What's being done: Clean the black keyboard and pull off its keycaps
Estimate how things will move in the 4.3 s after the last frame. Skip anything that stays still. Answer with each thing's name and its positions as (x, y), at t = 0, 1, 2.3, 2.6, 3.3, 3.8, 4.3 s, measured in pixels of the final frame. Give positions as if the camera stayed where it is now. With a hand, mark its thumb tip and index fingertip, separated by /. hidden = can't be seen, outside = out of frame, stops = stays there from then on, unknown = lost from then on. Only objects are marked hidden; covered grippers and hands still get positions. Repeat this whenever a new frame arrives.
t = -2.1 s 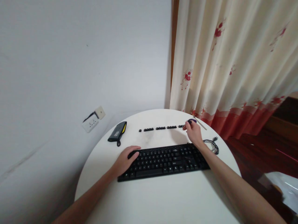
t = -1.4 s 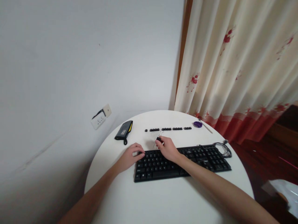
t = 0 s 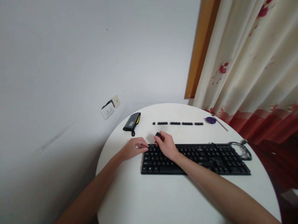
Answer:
black wire keycap puller: (158, 135) (152, 139) (154, 136) (154, 136) (156, 135) (153, 136) (153, 138)
black keycap: hidden hidden (148, 146) (148, 146) (144, 133) (152, 127) (153, 126)
left hand: (148, 148)/(149, 148) (147, 151)/(148, 150) (149, 147)/(149, 144) (150, 147)/(151, 143) (146, 135)/(147, 132) (153, 129)/(153, 127) (154, 128)/(154, 126)
right hand: (155, 136)/(156, 141) (149, 141)/(151, 146) (151, 137)/(150, 142) (151, 138)/(151, 143) (152, 137)/(151, 143) (151, 138)/(150, 145) (150, 139)/(149, 145)

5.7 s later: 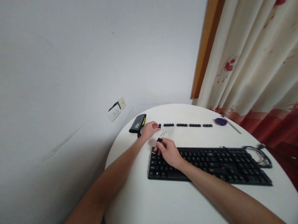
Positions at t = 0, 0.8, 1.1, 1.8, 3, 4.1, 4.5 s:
black wire keycap puller: (159, 141) (162, 136) (161, 141) (160, 142) (174, 131) stops
black keycap: hidden hidden hidden hidden (168, 138) (161, 130) (162, 132)
left hand: (161, 129)/(158, 126) (157, 140)/(156, 140) (154, 156)/(156, 151) (157, 157)/(158, 152) (167, 140)/(169, 138) (162, 132)/(162, 130) (162, 134)/(163, 132)
right hand: (157, 142)/(156, 149) (160, 138)/(160, 145) (159, 143)/(159, 149) (158, 145)/(156, 149) (171, 130)/(169, 136) stops

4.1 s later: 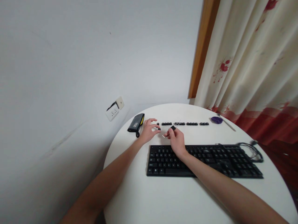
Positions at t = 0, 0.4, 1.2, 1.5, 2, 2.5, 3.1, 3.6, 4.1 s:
left hand: (160, 131)/(160, 129) (161, 132)/(161, 131) (162, 129)/(162, 127) (161, 130)/(161, 128) (161, 131)/(160, 123) (161, 129)/(159, 120) (161, 128)/(157, 120) stops

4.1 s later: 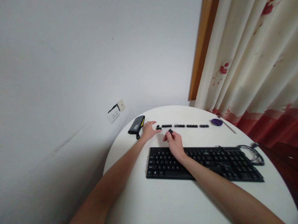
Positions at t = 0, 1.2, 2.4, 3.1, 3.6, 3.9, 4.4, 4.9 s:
black wire keycap puller: (170, 131) (171, 132) (171, 131) (159, 145) (161, 143) (165, 138) (177, 130) (177, 130)
left hand: (160, 131)/(156, 123) (158, 130)/(155, 128) (158, 130)/(156, 129) (154, 156)/(157, 152) (159, 159)/(158, 153) (162, 154)/(161, 151) (169, 139)/(170, 135) (171, 137)/(172, 135)
right hand: (167, 132)/(165, 138) (167, 132)/(165, 139) (168, 131)/(166, 138) (158, 147)/(159, 152) (159, 145)/(158, 149) (162, 139)/(163, 145) (173, 130)/(173, 134) (174, 130)/(173, 135)

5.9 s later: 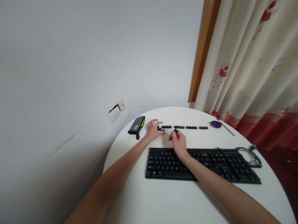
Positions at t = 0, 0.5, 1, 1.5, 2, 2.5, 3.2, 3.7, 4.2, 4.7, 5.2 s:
black wire keycap puller: (176, 131) (175, 132) (175, 132) (175, 131) (175, 132) (175, 132) (169, 134) (163, 142) (164, 143) (176, 132) (180, 130)
left hand: (164, 133)/(162, 124) (165, 131)/(161, 122) (164, 131)/(160, 122) (165, 130)/(159, 121) (165, 130)/(159, 121) (163, 131)/(157, 121) (162, 129)/(157, 121) (161, 142)/(164, 142) (162, 159)/(162, 153) (169, 142)/(170, 140) (172, 138)/(175, 137)
right hand: (172, 130)/(171, 136) (172, 131)/(170, 136) (172, 131)/(170, 136) (172, 131)/(170, 136) (172, 131)/(170, 137) (172, 131)/(170, 136) (167, 136)/(166, 141) (161, 146)/(163, 151) (163, 145)/(161, 150) (172, 132)/(172, 138) (177, 129)/(175, 135)

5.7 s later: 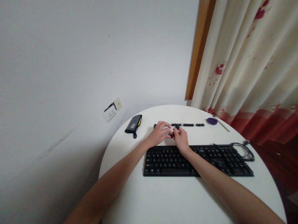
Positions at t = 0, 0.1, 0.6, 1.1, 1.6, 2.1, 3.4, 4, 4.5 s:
black wire keycap puller: (177, 128) (178, 128) (177, 128) (178, 128) (177, 128) (177, 128) (171, 131) (165, 143) (166, 141)
black keycap: (171, 134) (168, 130) (163, 130) (163, 128) stops
left hand: (171, 136)/(172, 134) (169, 132)/(169, 130) (164, 132)/(164, 129) (165, 131)/(163, 120) (165, 130)/(161, 119) (165, 129)/(161, 119) (161, 136)/(164, 136) (161, 154)/(161, 149) (166, 155)/(165, 150)
right hand: (174, 127)/(173, 132) (175, 127)/(173, 132) (175, 126)/(172, 132) (174, 126)/(172, 132) (174, 127)/(171, 132) (174, 126)/(172, 133) (169, 131)/(169, 135) (164, 145)/(166, 149) (164, 144)/(164, 147)

